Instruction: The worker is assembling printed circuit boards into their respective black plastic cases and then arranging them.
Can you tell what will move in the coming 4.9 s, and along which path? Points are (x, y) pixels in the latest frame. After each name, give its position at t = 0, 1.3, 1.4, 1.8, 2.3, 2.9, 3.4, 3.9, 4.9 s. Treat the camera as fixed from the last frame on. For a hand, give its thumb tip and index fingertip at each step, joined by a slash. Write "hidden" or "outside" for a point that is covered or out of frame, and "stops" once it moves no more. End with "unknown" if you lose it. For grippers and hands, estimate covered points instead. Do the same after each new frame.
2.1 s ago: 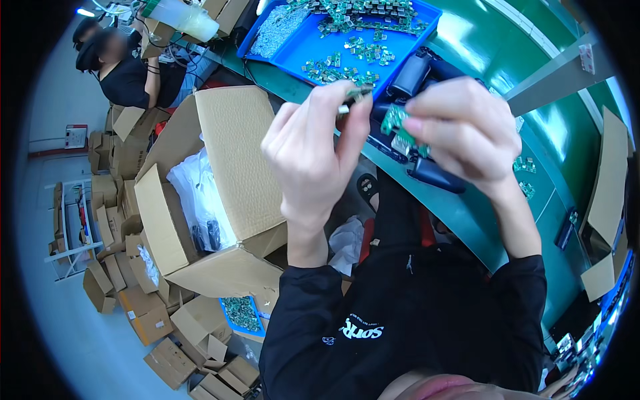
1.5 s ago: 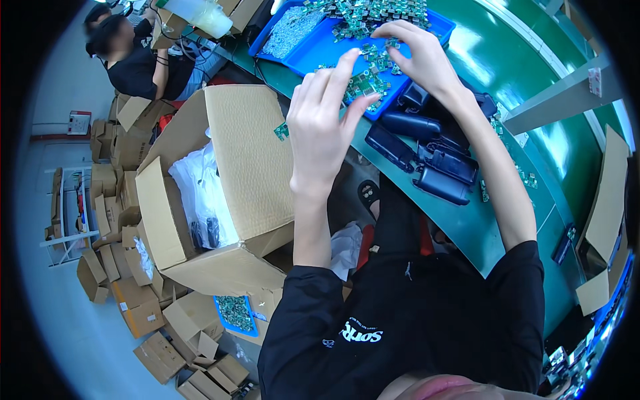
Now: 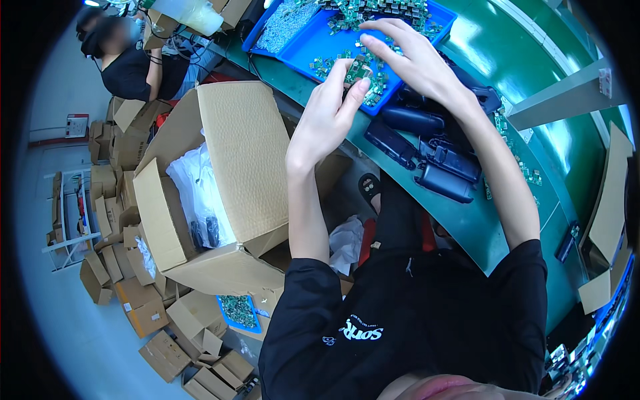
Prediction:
short green circuit board strip: (357, 73) (342, 71) (348, 72) (344, 81) hidden hidden hidden hidden hidden
green circuit board strip: hidden hidden hidden hidden outside outside (365, 50) (358, 83) (347, 82)
left hand: (370, 85)/(360, 73) (340, 63)/(350, 55) (347, 71)/(356, 67) (354, 82)/(365, 85) (349, 39)/(343, 31) (321, 1)/outside (359, 65)/(359, 58) (368, 94)/(375, 95) (353, 83)/(362, 79)
right hand: (366, 38)/(364, 20) (348, 63)/(345, 57) (351, 59)/(349, 61) (357, 45)/(351, 59) outside outside (371, 23)/(370, 30) (363, 57)/(362, 75) (346, 52)/(345, 53)

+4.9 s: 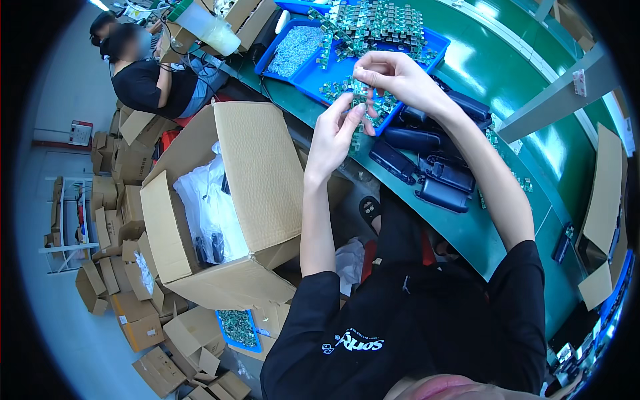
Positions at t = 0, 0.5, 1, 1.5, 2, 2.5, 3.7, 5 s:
green circuit board strip: (359, 103) (350, 96) (353, 92) (361, 93) (352, 81) hidden hidden hidden
green circuit board strip: (327, 44) (327, 44) (327, 44) (327, 44) (327, 44) (326, 45) (342, 66) (362, 77)
left hand: (363, 105)/(370, 101) (355, 94)/(360, 90) (361, 88)/(368, 93) (352, 89)/(359, 94) (353, 83)/(351, 82) (332, 38)/(316, 37) (330, 92)/(318, 78) (360, 87)/(361, 80)
right hand: (357, 77)/(355, 78) (358, 77)/(357, 71) (366, 62)/(361, 69) (357, 71)/(357, 71) (363, 67)/(367, 74) (369, 57)/(371, 55) (364, 51)/(371, 54) (369, 64)/(368, 63)

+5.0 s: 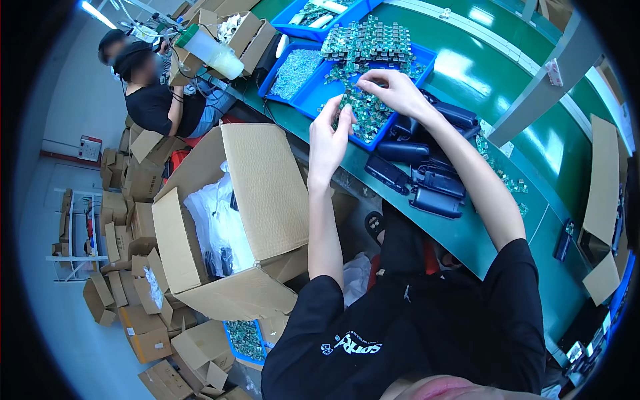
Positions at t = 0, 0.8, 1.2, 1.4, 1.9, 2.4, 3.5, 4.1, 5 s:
green circuit board strip: (350, 97) (349, 98) (354, 103) (353, 103) (344, 107) (331, 99) hidden hidden hidden
green circuit board strip: hidden hidden hidden hidden hidden hidden (337, 83) (352, 92) (342, 108)
left hand: (350, 107)/(351, 100) (354, 104)/(355, 104) (360, 109)/(360, 113) (363, 114)/(362, 118) (353, 104)/(356, 108) (342, 100)/(340, 102) (341, 83)/(343, 88) (350, 100)/(351, 102) (350, 106)/(349, 102)
right hand: (358, 84)/(358, 84) (359, 83)/(359, 86) (354, 87)/(352, 93) (355, 88)/(355, 98) (351, 89)/(350, 88) (357, 82)/(358, 87) (355, 113)/(359, 112) (348, 71)/(345, 76) (349, 94)/(346, 96)

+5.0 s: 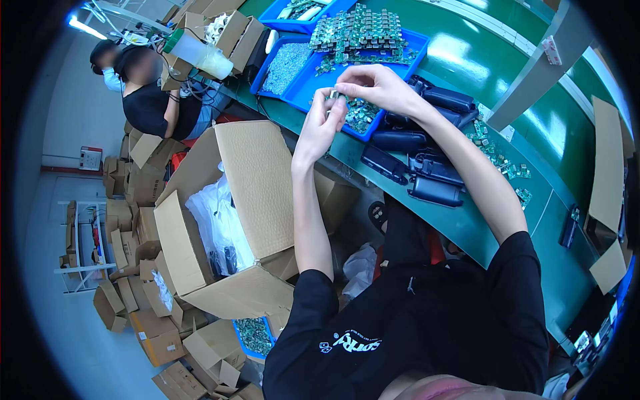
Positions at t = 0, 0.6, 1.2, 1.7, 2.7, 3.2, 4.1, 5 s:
green circuit board strip: (334, 99) (343, 99) (348, 115) (328, 98) (332, 93) hidden hidden hidden
green circuit board strip: hidden hidden hidden hidden hidden (340, 51) (351, 87) (347, 101)
left hand: (342, 97)/(341, 93) (345, 104)/(348, 100) (347, 108)/(348, 105) (328, 96)/(334, 95) (335, 93)/(334, 92) (347, 55)/(331, 51) (336, 127)/(338, 116) (347, 114)/(355, 110)
right hand: (339, 85)/(337, 87) (345, 74)/(345, 85) (342, 80)/(341, 83) (337, 88)/(338, 85) (354, 88)/(355, 88) (369, 81)/(367, 77) (375, 40)/(363, 48) (358, 76)/(350, 87)

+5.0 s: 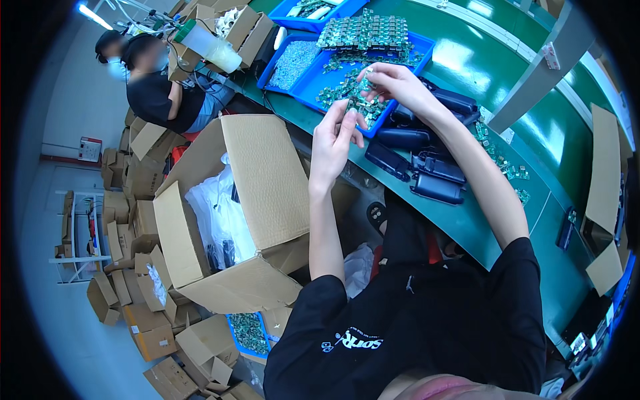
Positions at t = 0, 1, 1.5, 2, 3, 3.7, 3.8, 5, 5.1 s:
green circuit board strip: (355, 98) (339, 104) (346, 103) (351, 104) hidden hidden hidden hidden hidden
green circuit board strip: hidden hidden hidden hidden (372, 49) (365, 73) (358, 76) (344, 92) (342, 90)
left hand: (355, 110)/(362, 107) (350, 101)/(356, 105) (354, 103)/(357, 105) (355, 111)/(358, 107) (356, 41)/(348, 42) (337, 109)/(353, 105) (338, 106)/(353, 101) (355, 89)/(339, 70) (357, 90)/(337, 68)
right hand: (367, 74)/(358, 84) (350, 90)/(349, 89) (357, 79)/(358, 81) (350, 88)/(351, 92) (389, 54)/(390, 44) (374, 28)/(365, 27) (370, 34)/(363, 35) (352, 73)/(356, 67) (348, 78)/(350, 66)

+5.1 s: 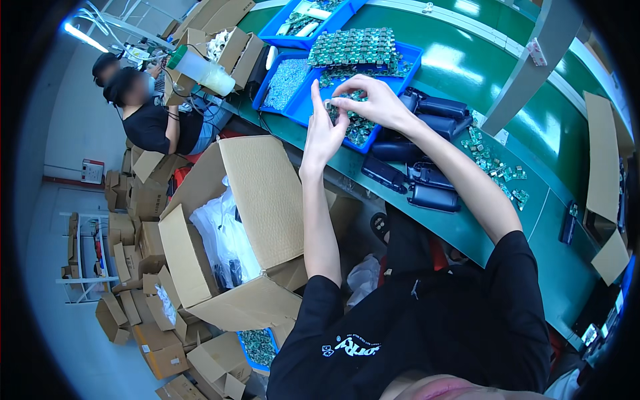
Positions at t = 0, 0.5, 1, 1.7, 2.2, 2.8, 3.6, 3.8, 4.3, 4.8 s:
green circuit board strip: (333, 108) (345, 100) (344, 103) hidden hidden hidden hidden hidden hidden hidden
large green circuit board panel: (352, 47) (352, 47) (352, 47) (351, 45) (329, 46) (314, 110) (338, 144) (335, 133) (335, 156) (357, 218)
left hand: (348, 106)/(327, 86) (345, 111)/(345, 105) (343, 109)/(344, 106) (340, 101)/(332, 96) (316, 74)/(320, 70) (306, 96)/(314, 85) (328, 117)/(340, 111) (330, 115)/(340, 115) (331, 133)/(338, 131) (352, 196)/(362, 182)
right hand: (338, 95)/(340, 83) (345, 83)/(344, 87) (343, 84)/(340, 90) (371, 58)/(367, 47) (381, 45)/(377, 45) (391, 97)/(381, 98) (379, 106)/(369, 116) (376, 106)/(381, 107) (380, 96)/(379, 98) (401, 150)/(397, 160)

